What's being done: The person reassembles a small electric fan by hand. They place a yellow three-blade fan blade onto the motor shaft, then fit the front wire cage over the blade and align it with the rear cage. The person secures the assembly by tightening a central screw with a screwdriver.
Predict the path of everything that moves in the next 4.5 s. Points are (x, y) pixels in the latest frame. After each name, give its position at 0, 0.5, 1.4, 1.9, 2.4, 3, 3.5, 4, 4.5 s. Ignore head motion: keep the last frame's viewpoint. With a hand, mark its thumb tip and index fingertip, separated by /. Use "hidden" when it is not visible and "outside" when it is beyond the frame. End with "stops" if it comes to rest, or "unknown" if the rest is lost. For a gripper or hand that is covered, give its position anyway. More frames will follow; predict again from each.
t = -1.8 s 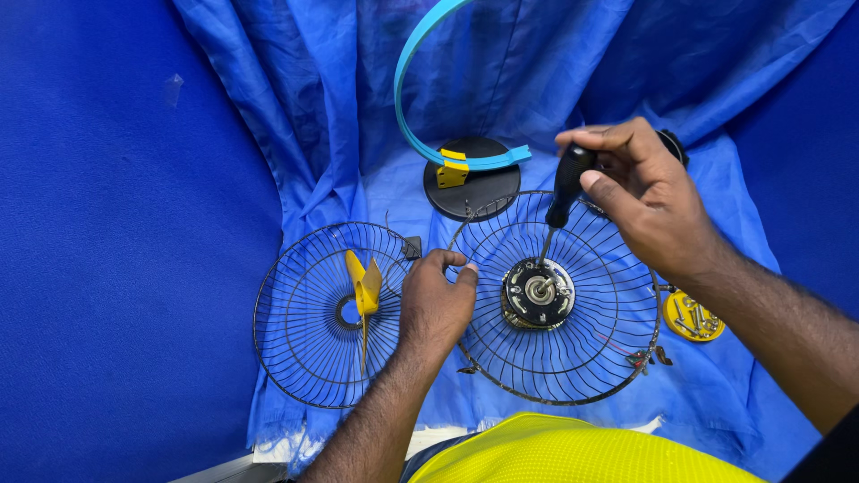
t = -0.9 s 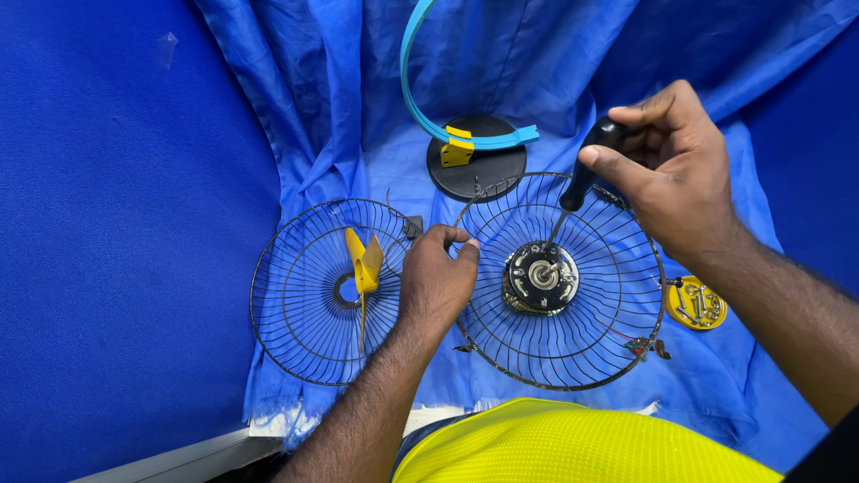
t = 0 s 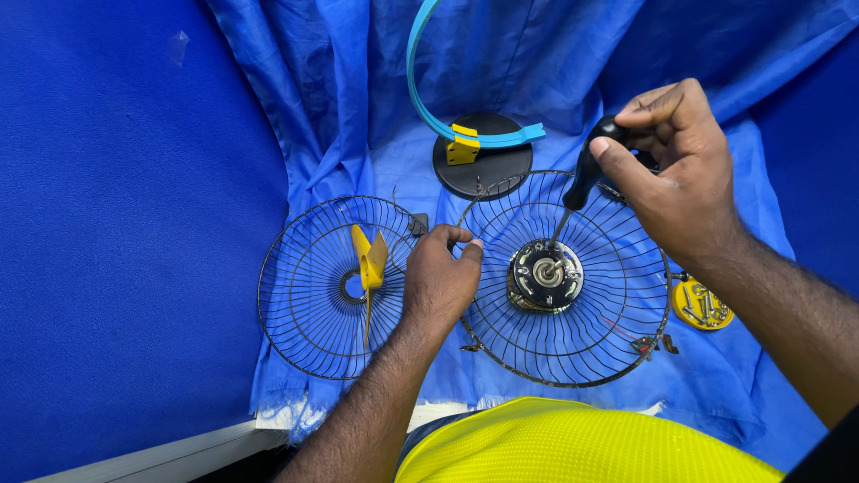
right hand: (594, 140)/(630, 121) (603, 156)/(630, 124) (614, 165)/(623, 134) (588, 164)/(626, 123) (599, 154)/(629, 123) (589, 156)/(616, 121) (596, 151)/(615, 124) (599, 166)/(623, 129) (585, 155)/(627, 129)

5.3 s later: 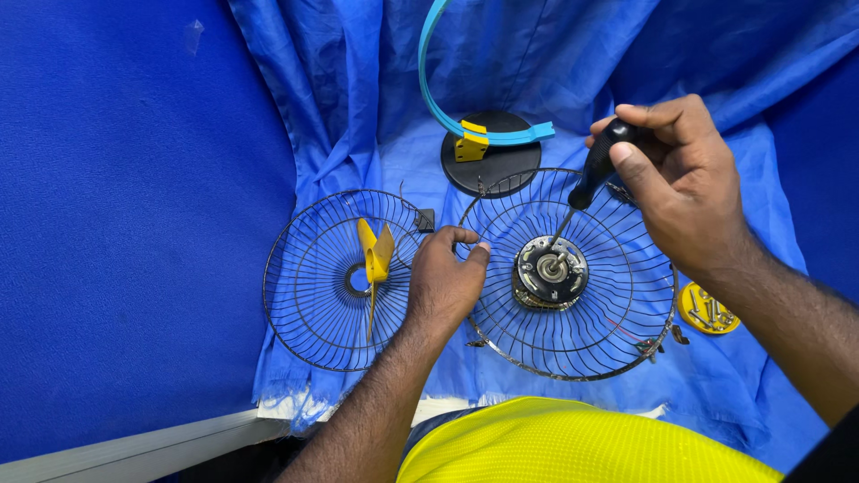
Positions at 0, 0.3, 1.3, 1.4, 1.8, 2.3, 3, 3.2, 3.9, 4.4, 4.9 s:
right hand: (620, 158)/(631, 129) (603, 177)/(621, 130) (590, 162)/(612, 117) (602, 160)/(606, 125) (595, 155)/(617, 124) (609, 167)/(623, 129) (591, 157)/(615, 114) (608, 169)/(624, 125) (607, 153)/(637, 113) (621, 161)/(638, 123) (606, 151)/(644, 124)

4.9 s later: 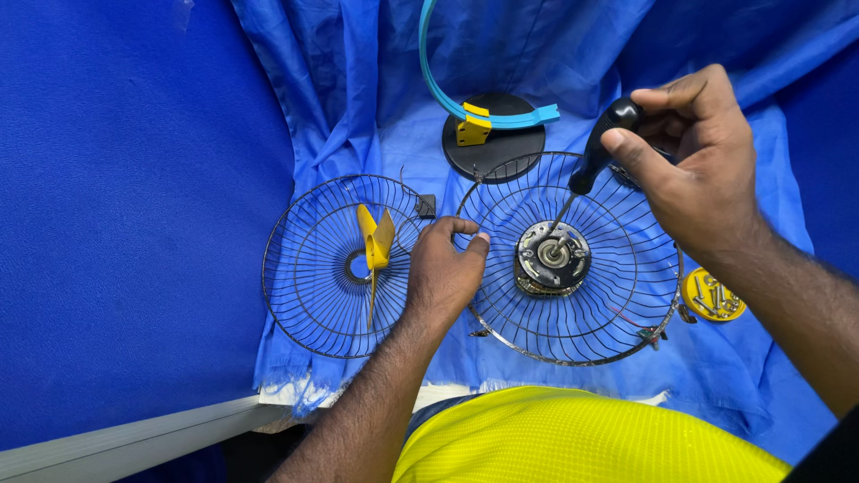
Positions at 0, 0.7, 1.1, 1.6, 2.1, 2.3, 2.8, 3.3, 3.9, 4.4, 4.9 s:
black-handled screwdriver: (588, 170) (628, 157) (774, 177) (741, 287) (706, 300) (693, 297) (667, 312) (667, 320) stops
yellow three-blade fan propeller: (376, 252) (376, 252) (376, 252) (376, 252) (376, 252) (376, 252) (376, 252) (376, 252) (376, 252) (380, 243) (407, 159)
rear wire fan cage with motor: (560, 258) (560, 258) (560, 258) (560, 258) (578, 262) (577, 263) (574, 265) (564, 264) (571, 269) stops
left hand: (485, 239)/(471, 231) (485, 239)/(471, 233) (490, 242)/(475, 234) (533, 244)/(523, 208) (550, 280)/(564, 231) (552, 280)/(566, 232) (542, 256)/(535, 207) (470, 272)/(442, 247) (407, 269)/(358, 257) (395, 255)/(369, 247) (413, 174)/(432, 184)
right hand: (610, 136)/(650, 107) (641, 124)/(682, 86) (857, 172)/(835, 191) (772, 315)/(745, 304) (721, 317)/(707, 307) (697, 321)/(697, 305) (656, 333)/(677, 305) (716, 295)/(706, 295) (591, 208)/(585, 199) (500, 228)/(492, 222) (545, 200)/(532, 197)

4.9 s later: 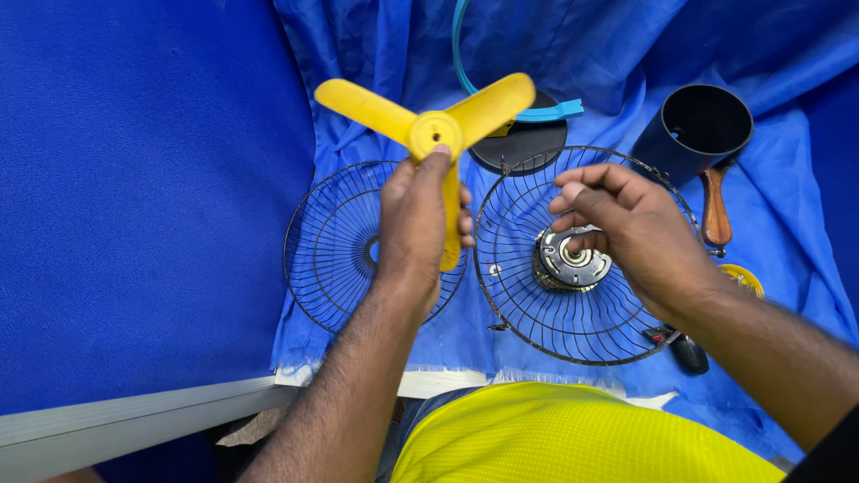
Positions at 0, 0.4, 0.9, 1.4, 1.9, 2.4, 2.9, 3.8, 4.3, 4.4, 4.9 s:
yellow three-blade fan propeller: (435, 137) (587, 195) (625, 210) (622, 220) (646, 202) (635, 240) (623, 241) (614, 252) (604, 255) (602, 258) (595, 260)
left hand: (440, 153)/(457, 165) (585, 202)/(561, 208) (618, 193)/(598, 207) (595, 193)/(588, 191) (620, 190)/(615, 181) (609, 219)/(596, 233) (609, 234)/(597, 244) (600, 247)/(590, 252) (589, 252)/(583, 258) (587, 255)/(580, 262) (583, 262)/(565, 275)
right hand: (573, 186)/(558, 183) (653, 186)/(646, 172) (654, 210)/(632, 205) (704, 188)/(742, 162) (653, 236)/(651, 216) (664, 241)/(650, 226) (695, 225)/(715, 204) (631, 255)/(625, 261) (623, 259)/(619, 265) (620, 261)/(618, 266) (613, 264)/(608, 267)

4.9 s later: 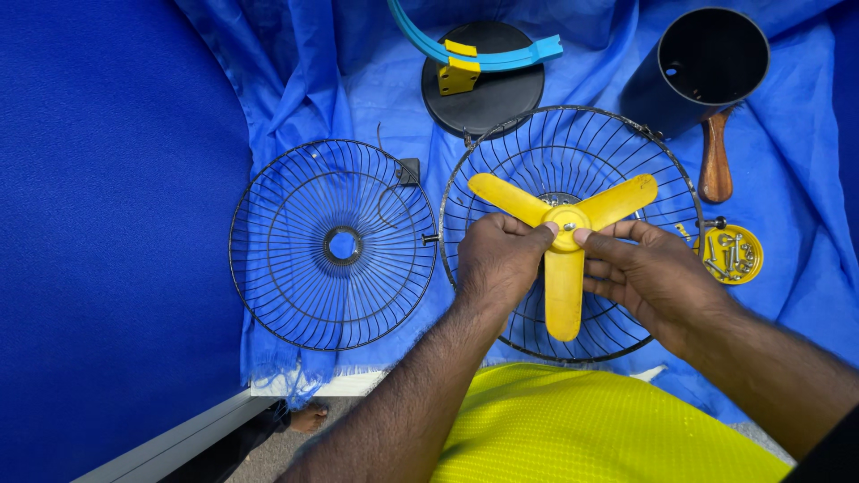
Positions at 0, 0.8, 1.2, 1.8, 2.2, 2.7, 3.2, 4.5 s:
yellow three-blade fan propeller: (566, 228) (567, 211) (572, 207) (566, 209) (565, 204) stops
rear wire fan cage with motor: (566, 235) (566, 235) (566, 235) (566, 235) (567, 220) (559, 219) stops
left hand: (553, 231)/(536, 246) (551, 214)/(538, 232) (538, 215)/(528, 227) (473, 224)/(430, 203) (448, 234)/(445, 221) stops
right hand: (585, 232)/(582, 233) (588, 214)/(581, 226) (677, 203)/(680, 189) (614, 231)/(618, 155) (628, 280)/(633, 267) (605, 207)/(602, 196) (572, 294)/(595, 303) (595, 239)/(594, 239)

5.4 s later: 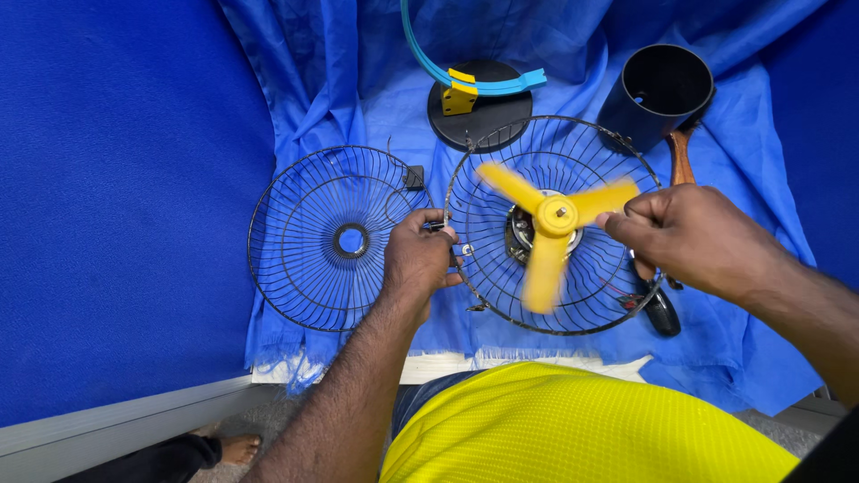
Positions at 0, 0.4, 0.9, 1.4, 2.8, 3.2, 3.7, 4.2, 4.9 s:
front wire fan cage: (349, 240) (349, 240) (349, 240) (349, 240) (336, 179) (405, 112) (562, 107) (566, 211) (564, 219)
left hand: (450, 232)/(447, 218) (449, 232)/(446, 218) (414, 241)/(398, 229) (416, 289)/(411, 262) (395, 159)/(391, 150) outside/(351, 11) (408, 47)/(448, 43) (486, 192)/(452, 209) (489, 206)/(455, 210)
right hand: (613, 229)/(652, 265) (584, 247)/(616, 282) (600, 215)/(606, 224) (548, 239)/(548, 245) (597, 304)/(619, 311) (618, 249)/(619, 271) (734, 129)/(684, 131) (685, 194)/(675, 187) (670, 198)/(674, 195)

